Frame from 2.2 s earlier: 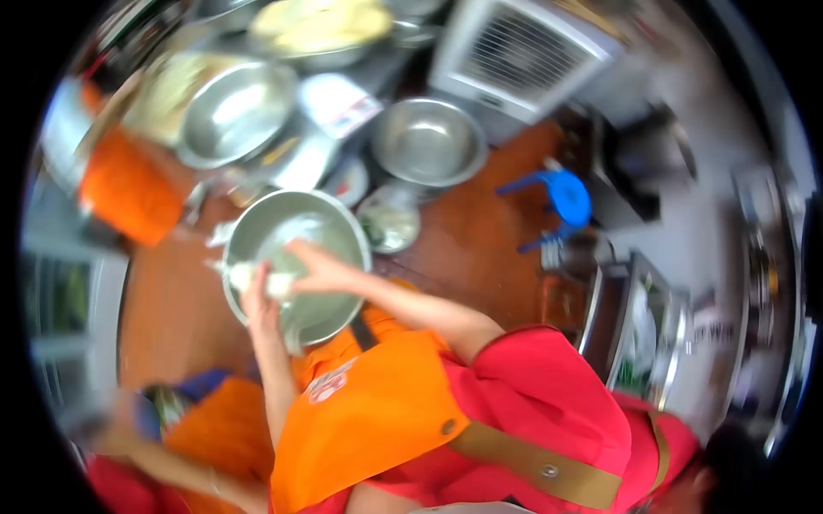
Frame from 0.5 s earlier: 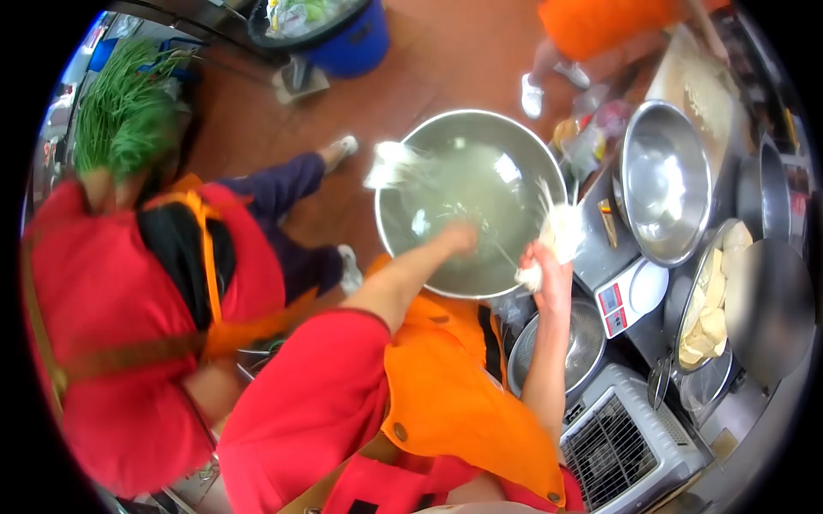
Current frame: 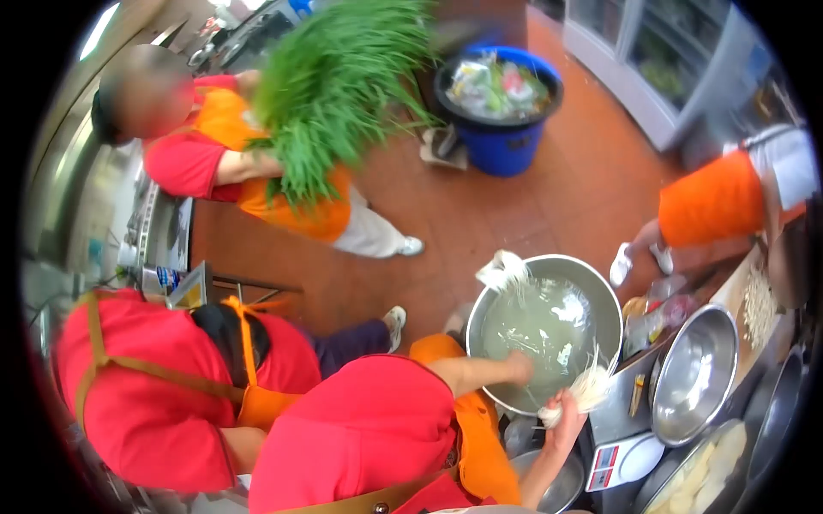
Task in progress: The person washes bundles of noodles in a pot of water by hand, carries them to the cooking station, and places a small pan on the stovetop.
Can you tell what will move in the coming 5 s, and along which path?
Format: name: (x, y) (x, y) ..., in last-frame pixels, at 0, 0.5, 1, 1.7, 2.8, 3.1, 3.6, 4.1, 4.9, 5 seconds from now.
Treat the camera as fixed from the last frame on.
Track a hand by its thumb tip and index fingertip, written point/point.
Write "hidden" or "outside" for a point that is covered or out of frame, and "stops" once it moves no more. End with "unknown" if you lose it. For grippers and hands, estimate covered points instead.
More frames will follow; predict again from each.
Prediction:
bundle of white noodles: (585, 392) (578, 402) (589, 401) (598, 392) (656, 376) (633, 348) (616, 369) (559, 362) (537, 365) (571, 372)
left hand: (519, 382)/(520, 378) (515, 387)/(514, 386) (517, 388)/(516, 385) (577, 386)/(566, 386) (574, 350)/(618, 325) (582, 408)/(624, 394) (568, 375)/(556, 380) (591, 355)/(582, 353) (573, 363)/(568, 360) (593, 375)/(586, 372)
right hand: (567, 392)/(570, 387) (558, 406)/(564, 397) (571, 403)/(573, 399) (575, 397)/(580, 382) (610, 403)/(616, 387) (598, 398)/(614, 375) (614, 400)/(621, 398) (555, 396)/(567, 382) (534, 396)/(544, 391) (551, 412)/(564, 404)

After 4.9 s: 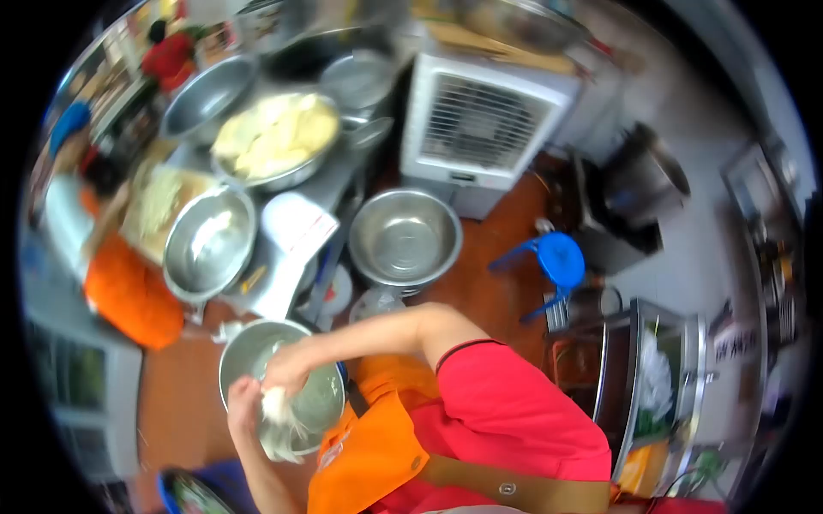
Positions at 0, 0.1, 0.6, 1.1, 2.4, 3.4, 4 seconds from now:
bundle of white noodles: (276, 409) (254, 388) (285, 381) (249, 313) (231, 347) (228, 321) (255, 332)
left hand: (257, 383)/(258, 389) (248, 362)/(252, 368) (267, 355)/(269, 362) (250, 337)/(260, 333) (252, 352)/(259, 348) (305, 383)/(300, 379) (316, 375)/(318, 377)
right hand: (289, 394)/(282, 389) (278, 380)/(270, 373) (295, 379)/(294, 367) (260, 324)/(253, 310) (251, 350)/(238, 333) (244, 333)/(237, 324) (271, 340)/(260, 332)

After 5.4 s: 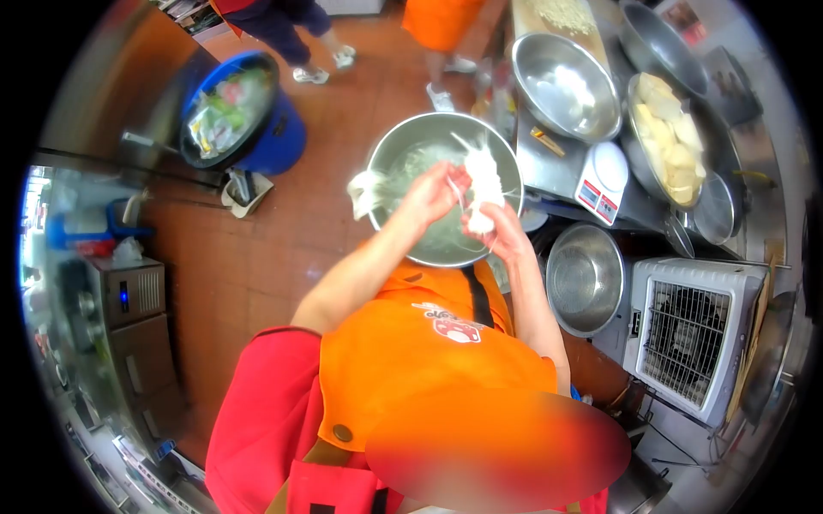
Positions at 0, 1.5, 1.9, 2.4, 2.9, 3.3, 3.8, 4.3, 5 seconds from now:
bundle of white noodles: (484, 184) (460, 209) (492, 160) (480, 216) (500, 182) (501, 163) (506, 158) (493, 173) (502, 177)
left hand: (444, 160)/(451, 170) (479, 175)/(477, 181) (498, 193)/(497, 199) (498, 188)/(492, 190) (500, 198)/(499, 203) (506, 187)/(509, 194) (509, 205)/(506, 213) (499, 205)/(500, 211) (494, 195)/(500, 203)
right hand: (481, 204)/(477, 191) (491, 217)/(472, 197) (504, 174)/(515, 159) (511, 217)/(498, 200) (507, 193)/(513, 179) (529, 181)/(522, 169) (521, 187)/(521, 169) (514, 192)/(519, 177) (523, 197)/(530, 181)

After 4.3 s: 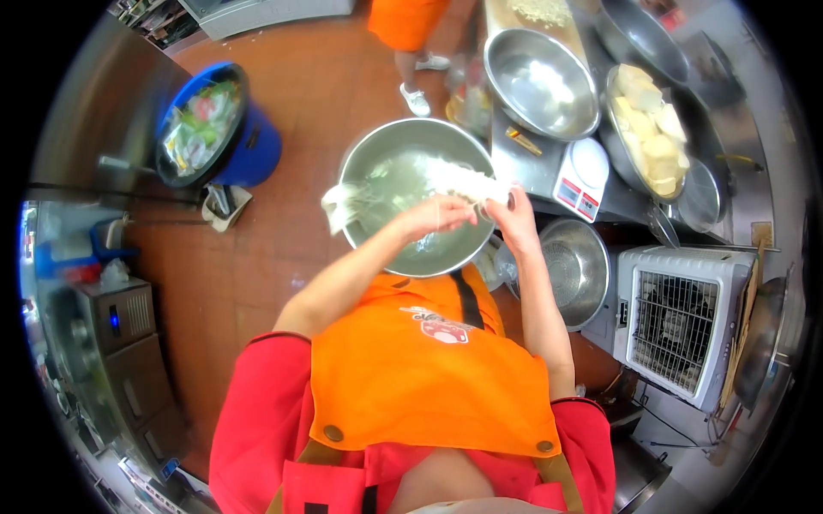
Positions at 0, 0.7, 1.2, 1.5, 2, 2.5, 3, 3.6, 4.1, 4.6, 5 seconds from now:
bundle of white noodles: (465, 184) (475, 187) (455, 184) (467, 196) (525, 193) (591, 156) (595, 156) (600, 161) (592, 160) (507, 300) (475, 260)
left hand: (472, 216)/(473, 222) (467, 207)/(473, 214) (456, 189)/(452, 198) (469, 212)/(470, 208) (513, 222)/(525, 207) (480, 226)/(484, 217) (485, 219)/(487, 213) (481, 224)/(482, 219) (462, 231)/(466, 226) (430, 252)/(434, 246) (340, 252)/(345, 255)
right hand: (488, 202)/(492, 186) (497, 206)/(504, 190) (487, 246)/(477, 238) (497, 219)/(503, 190) (535, 218)/(545, 191) (600, 173)/(601, 154) (600, 178)/(607, 151) (605, 178)/(616, 154) (599, 173)/(603, 158) (502, 307)/(509, 302) (467, 264)/(479, 264)

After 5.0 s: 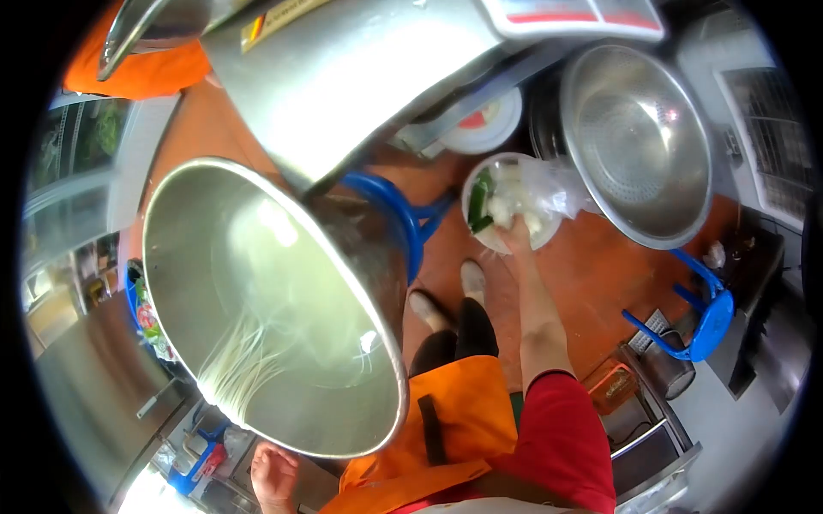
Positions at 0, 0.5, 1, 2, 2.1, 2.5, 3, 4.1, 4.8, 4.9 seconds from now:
bundle of white noodles: (235, 373) (235, 373) (235, 373) (171, 484) (171, 488) outside (171, 513) outside outside outside
left hand: (264, 458)/(276, 447) (252, 433)/(278, 415) (234, 385)/(265, 355) (188, 478)/(190, 462) (193, 490)/(191, 467) outside/(197, 505) (200, 501)/(198, 474) (179, 444)/(185, 447) outside/(200, 510) (200, 513)/(214, 503)
right hand: (496, 227)/(512, 211) (530, 319)/(535, 309) (351, 506)/(337, 479) (203, 480)/(208, 455) (192, 478)/(203, 450) outside/(166, 497) (190, 503)/(179, 474) unknown

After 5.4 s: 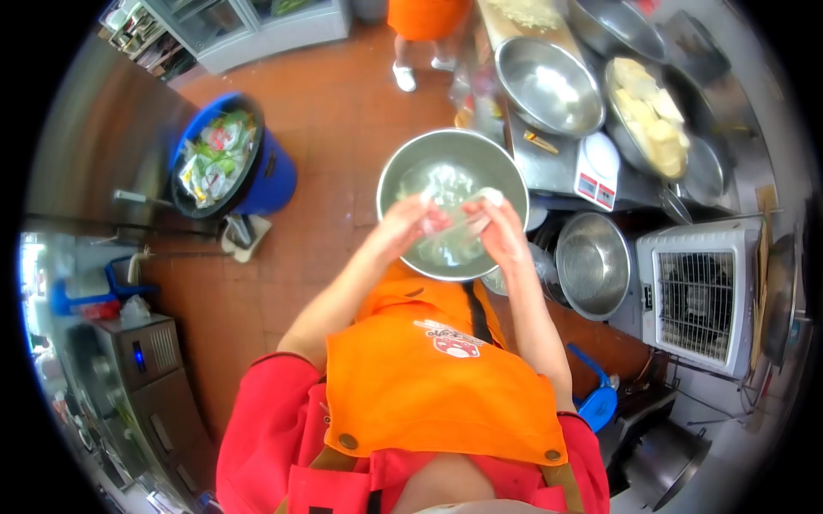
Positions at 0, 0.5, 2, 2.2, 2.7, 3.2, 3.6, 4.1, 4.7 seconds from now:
bundle of white noodles: (463, 209) (534, 158) (495, 162) (482, 136) (495, 144) (520, 190) (494, 198) (508, 183) (531, 157)
left hand: (428, 200)/(438, 209) (344, 246)/(349, 248) (494, 140)/(484, 153) (470, 98)/(464, 114) (424, 110)/(421, 121) (452, 207)/(448, 204) (478, 189)/(487, 179) (479, 214)/(480, 208) (498, 208)/(501, 204)
right hand: (486, 201)/(482, 194) (604, 129)/(589, 130) (506, 214)/(496, 216) (512, 213)/(502, 217) (565, 190)/(556, 199) (588, 185)/(582, 182) (506, 210)/(490, 212) (498, 185)/(494, 182) (569, 140)/(541, 125)

